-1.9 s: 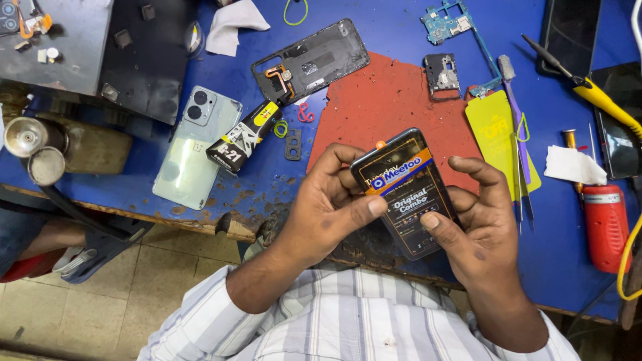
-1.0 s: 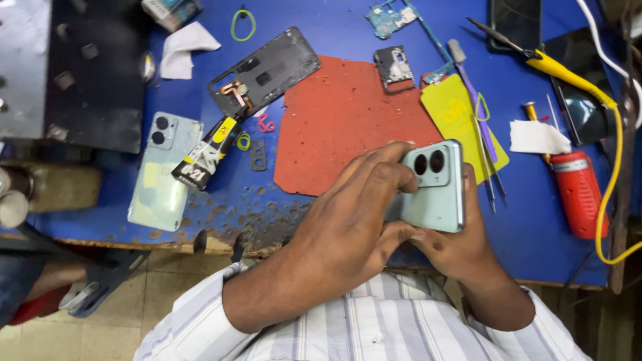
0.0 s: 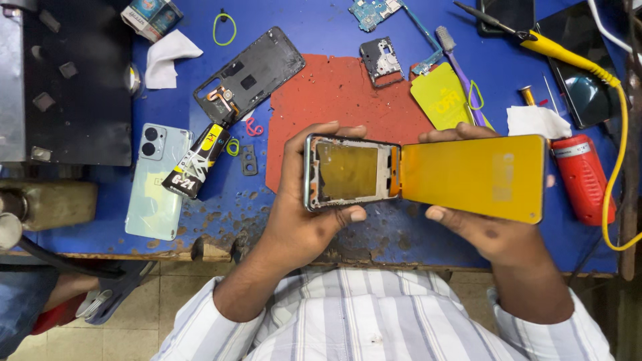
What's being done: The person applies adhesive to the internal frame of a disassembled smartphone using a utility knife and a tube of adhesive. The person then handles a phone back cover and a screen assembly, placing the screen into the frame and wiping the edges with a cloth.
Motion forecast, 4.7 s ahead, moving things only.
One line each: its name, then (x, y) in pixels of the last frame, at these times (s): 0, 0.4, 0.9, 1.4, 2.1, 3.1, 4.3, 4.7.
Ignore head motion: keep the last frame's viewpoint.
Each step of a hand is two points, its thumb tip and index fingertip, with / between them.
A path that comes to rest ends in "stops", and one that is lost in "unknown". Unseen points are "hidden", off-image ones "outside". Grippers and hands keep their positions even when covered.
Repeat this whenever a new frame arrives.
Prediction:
yellow-backed screen assembly: (473, 178) (488, 158) (468, 161) (458, 162) stops
black and yellow adhesive tube: (196, 161) (196, 161) (196, 161) (196, 161) (196, 161) (174, 171) (407, 215) (392, 184)
black adhesive cap with pin: (227, 118) (227, 118) (227, 118) (227, 118) (227, 118) (198, 115) hidden hidden
left hand: (374, 215)/(332, 130) (360, 203)/(315, 121) (320, 209)/(298, 139) (319, 215)/(297, 143) (236, 194)/(204, 166) (187, 197)/(137, 156) (327, 220)/(313, 211) (343, 225)/(333, 215)
right hand: (426, 209)/(458, 133) (467, 198)/(500, 122) (516, 182)/(557, 135) (517, 180)/(540, 152) (487, 191)/(524, 134) (465, 198)/(495, 163) (399, 223)/(408, 202) (383, 184)/(395, 163)

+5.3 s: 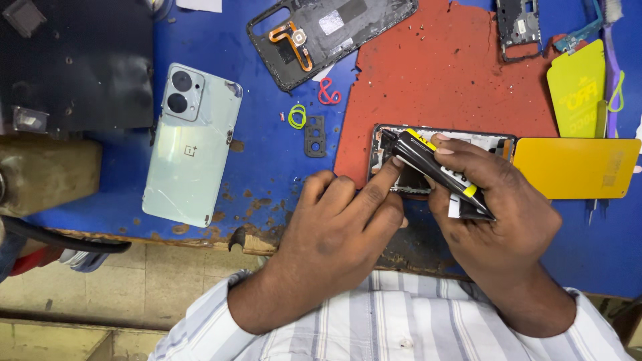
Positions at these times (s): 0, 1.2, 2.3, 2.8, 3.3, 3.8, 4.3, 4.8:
black and yellow adhesive tube: (441, 172) (441, 172) (444, 173) (450, 174) (459, 174) (458, 173) (463, 173) (473, 173)
right hand: (435, 174)/(447, 150) (438, 173)/(449, 152) (443, 177)/(453, 154) (448, 176)/(460, 155) (458, 175)/(468, 155) (455, 174)/(469, 154) (460, 172)/(472, 156) (472, 172)/(486, 154)

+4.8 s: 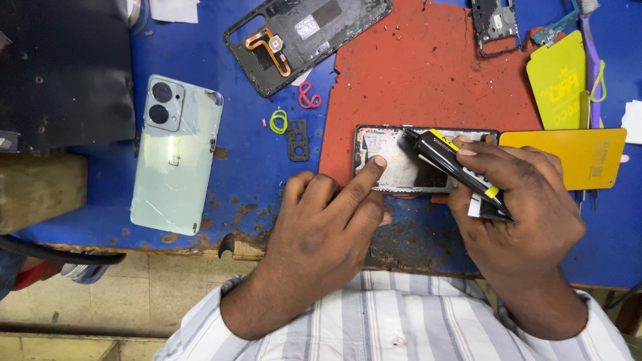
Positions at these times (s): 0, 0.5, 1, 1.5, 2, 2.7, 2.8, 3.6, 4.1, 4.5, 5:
black and yellow adhesive tube: (460, 171) (477, 172) (493, 174) (513, 170) (465, 174) (430, 169) (433, 165) (430, 175) (429, 182) (430, 187) (431, 194)
left hand: (384, 216)/(369, 210) (381, 215)/(370, 205) (380, 215)/(370, 205) (381, 214)/(370, 202) (382, 214)/(368, 203) (372, 242)/(355, 228) stops
right hand: (459, 171)/(471, 153) (476, 170)/(488, 154) (492, 171)/(505, 159) (510, 172)/(525, 162) (453, 168)/(478, 150) (422, 169)/(435, 145) (422, 166)/(435, 142) (422, 174)/(434, 154) (423, 182)/(433, 160) unknown

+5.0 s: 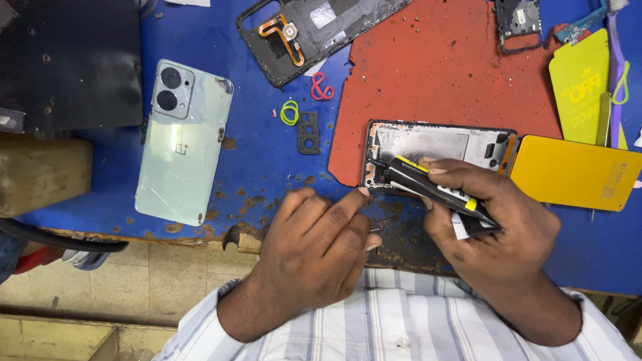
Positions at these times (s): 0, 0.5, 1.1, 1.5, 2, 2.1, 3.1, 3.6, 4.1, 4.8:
black and yellow adhesive tube: (440, 194) (437, 202) (433, 208) (433, 209) (441, 202) (443, 202) (477, 194) (471, 195) (482, 195) (508, 200)
left hand: (377, 237)/(359, 226) (375, 236)/(358, 227) (365, 213)/(360, 202) (377, 186)/(376, 184) (367, 176)/(373, 177) (366, 175)/(372, 176) (370, 177)/(376, 173) (369, 178)/(373, 178) (369, 177)/(373, 176) (367, 176)/(378, 166)
right hand: (432, 195)/(443, 172) (428, 205)/(439, 179) (424, 211)/(435, 189) (421, 215)/(432, 192) (431, 207)/(439, 182) (433, 209)/(440, 182) (465, 206)/(474, 177) (462, 206)/(469, 178) (472, 205)/(476, 178) (499, 204)/(501, 177)

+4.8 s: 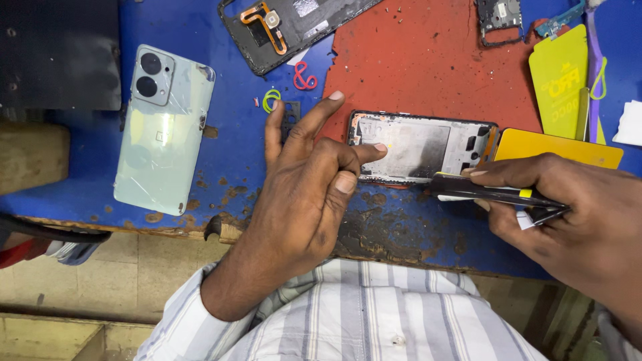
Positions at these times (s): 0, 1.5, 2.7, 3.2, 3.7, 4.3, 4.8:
black and yellow adhesive tube: (496, 195) (552, 202) (624, 189) (526, 192) (486, 176) (479, 179) (481, 179)
left hand: (354, 167)/(366, 158) (347, 165)/(350, 169) (392, 31)/(390, 21) (350, 125)/(372, 115) (408, 218)/(408, 172) (413, 225)/(405, 177) (414, 224)/(404, 179)
right hand: (487, 199)/(489, 171) (536, 206)/(547, 178) (629, 219)/(614, 208) (517, 188)/(556, 186) (486, 180)/(508, 167) (482, 187)/(501, 169) (485, 184)/(506, 170)

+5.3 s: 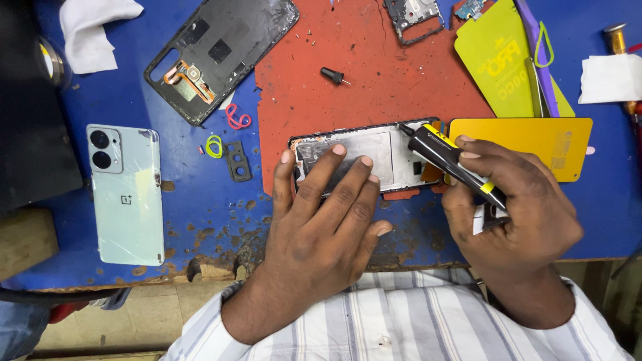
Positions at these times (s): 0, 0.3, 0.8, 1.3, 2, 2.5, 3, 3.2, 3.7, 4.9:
black and yellow adhesive tube: (456, 167) (456, 168) (457, 168) (460, 168) (472, 168) (480, 168) (483, 168) (489, 166) (490, 167) (600, 148)
left hand: (389, 225)/(371, 182) (386, 225)/(370, 182) (386, 224)/(370, 181) (385, 225)/(369, 182) (385, 225)/(369, 182) (383, 224)/(368, 183) (383, 225)/(368, 184) (384, 225)/(368, 184) (384, 225)/(368, 185) (370, 216)/(361, 175)
right hand: (461, 167)/(476, 153) (460, 171)/(475, 156) (461, 168)/(475, 154) (467, 169)/(480, 154) (475, 169)/(493, 153) (478, 168)/(498, 154) (479, 170)/(501, 156) (487, 163)/(508, 153) (487, 165)/(510, 152) (584, 159)/(611, 136)

